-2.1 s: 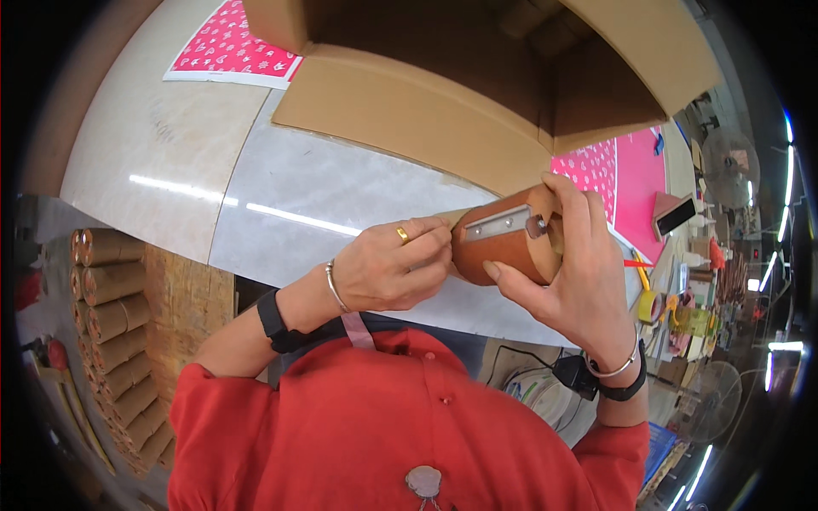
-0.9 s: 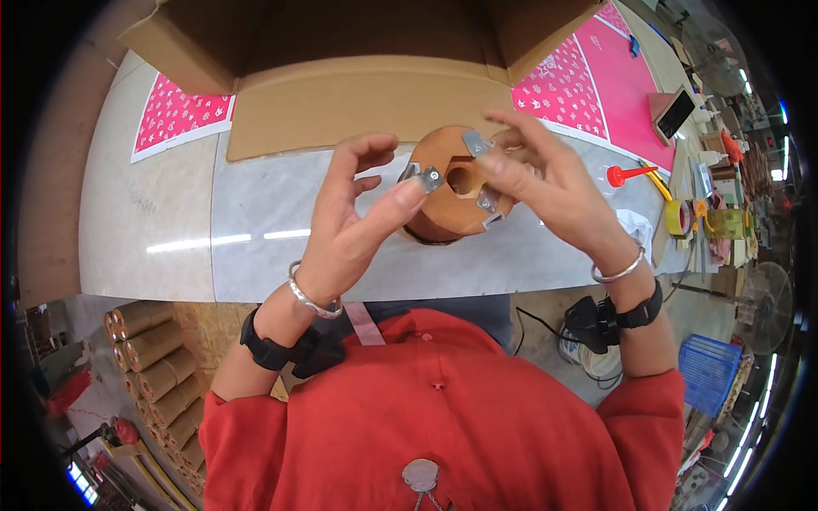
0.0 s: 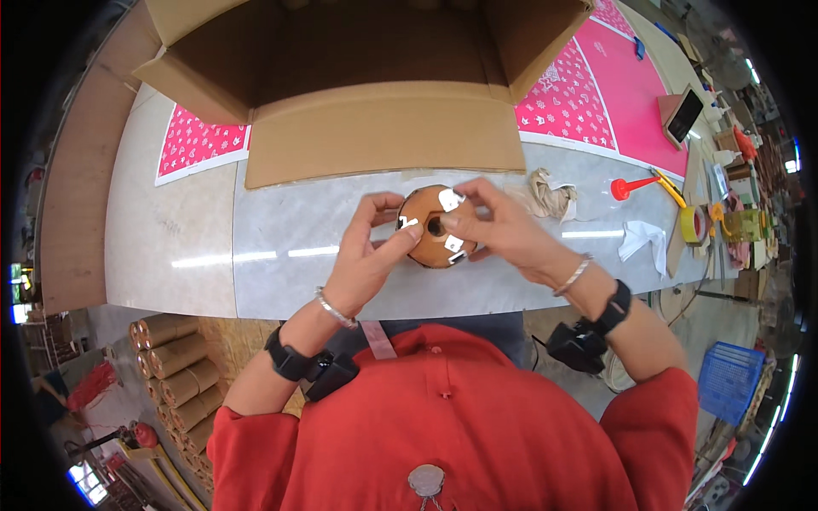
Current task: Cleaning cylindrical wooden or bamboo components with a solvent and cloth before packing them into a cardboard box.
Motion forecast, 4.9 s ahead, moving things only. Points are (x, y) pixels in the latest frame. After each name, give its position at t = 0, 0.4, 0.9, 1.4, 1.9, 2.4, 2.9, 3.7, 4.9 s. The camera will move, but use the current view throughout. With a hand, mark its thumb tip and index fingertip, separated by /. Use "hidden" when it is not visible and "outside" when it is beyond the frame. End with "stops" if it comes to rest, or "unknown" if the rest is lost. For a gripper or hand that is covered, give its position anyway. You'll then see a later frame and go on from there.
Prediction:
wooden cylinder with metal brackets: (435, 226) (447, 222) (438, 234) (240, 385) outside (261, 507) (259, 500) (259, 504) hidden
cardboard sleeve: hidden hidden hidden hidden outside (262, 500) (262, 492) (265, 494) hidden
left hand: (416, 230)/(404, 204) (430, 229)/(417, 203) (474, 262)/(413, 201) (276, 385)/(229, 372) outside (254, 498)/outside (259, 489)/(268, 503) (301, 462)/(298, 472) (257, 184)/(249, 156)
right hand: (444, 218)/(450, 204) (457, 214)/(453, 196) (438, 213)/(443, 188) (337, 295)/(340, 279) (332, 336)/(340, 323) (403, 262)/(409, 247) (389, 295)/(398, 281) (417, 269)/(419, 259) (550, 281)/(547, 276)

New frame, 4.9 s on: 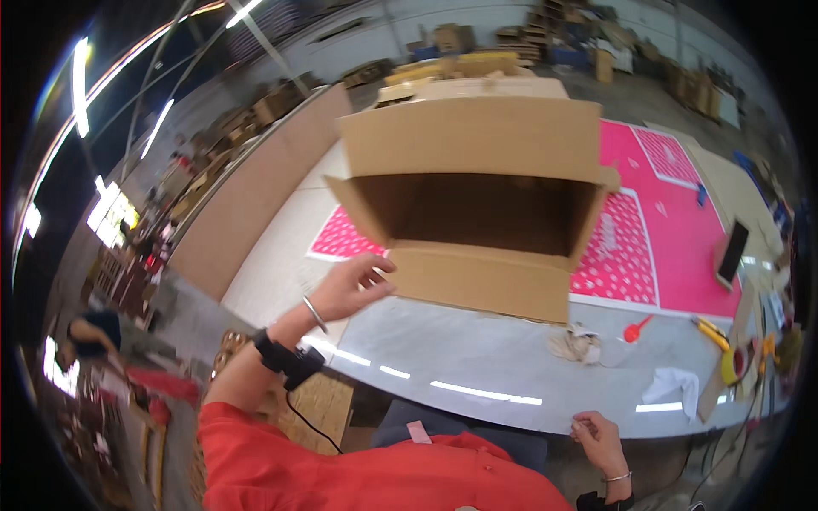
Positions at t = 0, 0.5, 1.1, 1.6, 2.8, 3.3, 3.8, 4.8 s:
wooden cylinder with metal brackets: hidden hidden hidden hidden hidden (424, 252) (466, 243) (492, 341)
cardboard sleeve: hidden hidden hidden hidden (506, 229) (454, 267) (469, 213) (492, 308)
cardboard-wrapped wooden cylinder: hidden hidden hidden hidden hidden (470, 293) (465, 273) (465, 273)
left hand: (390, 287)/(390, 270) (489, 234)/(484, 215) (514, 197)/(503, 185) (542, 187)/(533, 173) (507, 223)/(496, 201) (463, 303)/(456, 271) (473, 282)/(443, 217) (464, 314)/(452, 322)
right hand: (576, 424)/(576, 421) (586, 423)/(586, 418) (595, 403)/(593, 398) (593, 406)/(593, 404) (596, 411)/(595, 404) (600, 393)/(597, 389) (496, 293)/(513, 257) (521, 327)/(519, 303)

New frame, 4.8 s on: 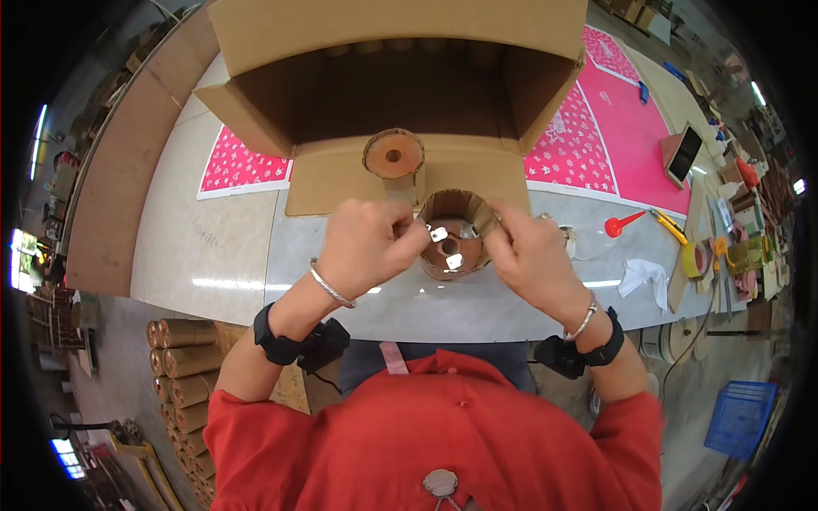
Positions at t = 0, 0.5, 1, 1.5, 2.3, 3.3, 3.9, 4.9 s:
cardboard sleeve: (456, 208) (475, 136) (461, 146) stops
crumpled beige cloth: (560, 235) (560, 235) (560, 235) (528, 239) (543, 264) (618, 288) (625, 291) (617, 294)
left hand: (416, 221)/(400, 234) (394, 213)/(383, 205) (369, 187)/(366, 201) (459, 287)/(439, 221) (473, 268)/(469, 210) (586, 257)/(578, 209) (561, 244)/(597, 212) (568, 230)/(611, 222)
right hand: (497, 226)/(488, 196) (514, 132)/(511, 126) (502, 148)/(507, 152) (528, 249)/(539, 219) (544, 276)/(538, 244) (624, 288)/(618, 271) (636, 292)/(625, 277) (626, 293)/(614, 280)

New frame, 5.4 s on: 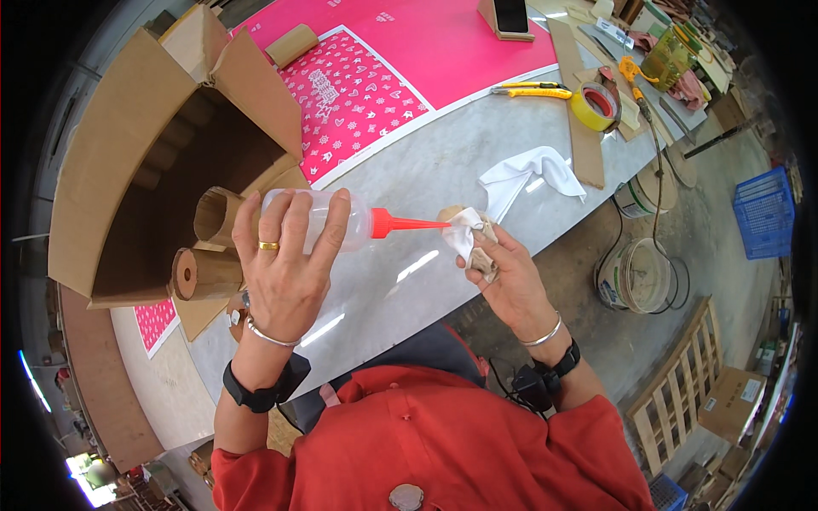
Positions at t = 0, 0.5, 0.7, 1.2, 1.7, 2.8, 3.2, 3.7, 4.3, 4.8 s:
wooden cylinder with metal brackets: (239, 317) (239, 317) (239, 317) (239, 317) (239, 317) (257, 321) (257, 320) (254, 325) (257, 311) (252, 316)
crumpled beige cloth: (469, 238) (466, 237) (467, 237) (495, 232) (303, 261) (260, 296) (254, 292) (252, 302) (268, 347) (287, 337)
clear squeeze bottle with red nozzle: (330, 222) (325, 221) (326, 223) (357, 232) (341, 241) stops
left hand: (309, 241)/(342, 195) (307, 243)/(339, 196) (312, 244)/(338, 198) (404, 238)/(364, 198) (304, 355)/(268, 330) (313, 320)/(268, 285) (312, 319)/(266, 281) (309, 318)/(265, 284) (306, 316)/(267, 285) (309, 325)/(264, 283)
right hand: (479, 231)/(465, 222) (475, 230)/(462, 222) (477, 231)/(464, 220) (506, 235)/(496, 207) (305, 269)/(290, 240) (279, 299)/(250, 293) (270, 285)/(241, 279) (266, 302)/(247, 294) (288, 357)/(261, 353) (306, 344)/(277, 335)

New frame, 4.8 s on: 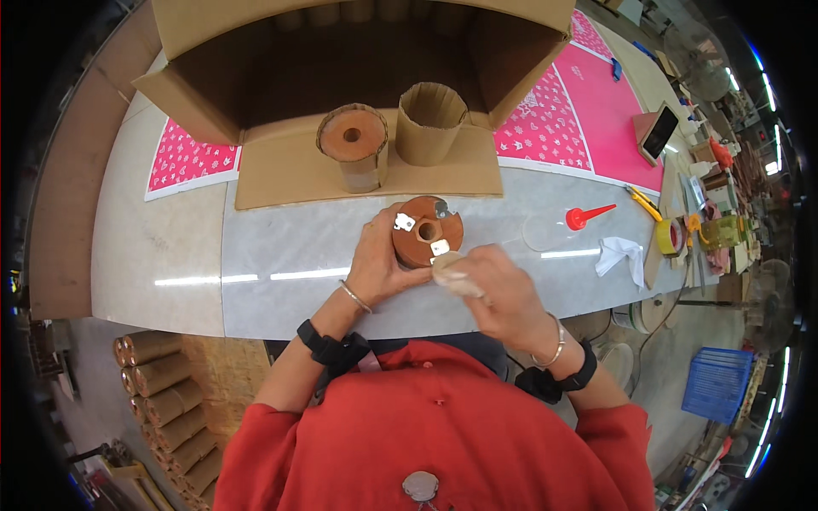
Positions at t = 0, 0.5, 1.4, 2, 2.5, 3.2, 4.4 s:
wooden cylinder with metal brackets: (427, 231) (432, 231) (423, 234) (428, 231) (425, 231) (426, 230) (412, 243)
crumpled beige cloth: (455, 273) (467, 255) (426, 203) (466, 232) (434, 194) (462, 232) (408, 222)
left hand: (436, 271)/(407, 203) (425, 268)/(441, 203) (418, 268)/(430, 221) (422, 264)/(427, 214) (429, 268)/(395, 188) (419, 272)/(393, 219) (424, 271)/(401, 204)
right hand: (467, 289)/(453, 266) (476, 268)/(467, 238) (447, 215)/(426, 199) (477, 244)/(462, 222) (434, 222)/(425, 203) (473, 250)/(462, 220) (430, 238)/(411, 214)

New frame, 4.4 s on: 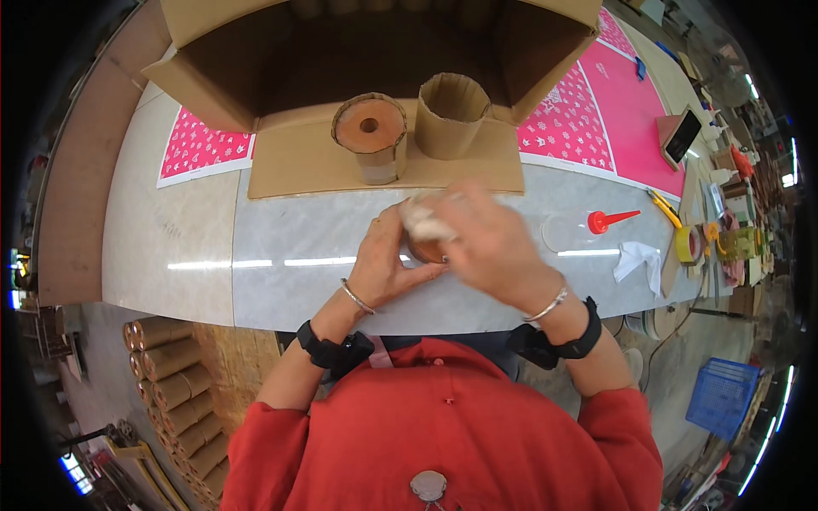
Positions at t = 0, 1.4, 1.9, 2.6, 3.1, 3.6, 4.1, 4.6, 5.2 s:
wooden cylinder with metal brackets: (429, 240) (436, 226) (423, 230) (452, 238) (448, 251) (433, 251) (445, 256) (422, 251) (438, 252)
crumpled beige cloth: (426, 218) (519, 230) (442, 231) (432, 264) (485, 216) (468, 226) (480, 223) (443, 241) (504, 226)
left hand: (440, 269)/(419, 198) (434, 257)/(392, 195) (434, 269)/(389, 211) (448, 284)/(411, 212) (451, 289)/(420, 217) (445, 282)/(414, 231) (447, 297)/(421, 222) (438, 281)/(403, 221) (441, 288)/(400, 218)
right hand: (448, 236)/(430, 210) (514, 244)/(519, 218) (446, 252)/(442, 224) (443, 279)/(441, 253) (490, 227)/(496, 204) (467, 242)/(470, 220) (491, 235)/(494, 214) (458, 250)/(456, 227) (497, 247)/(503, 225)

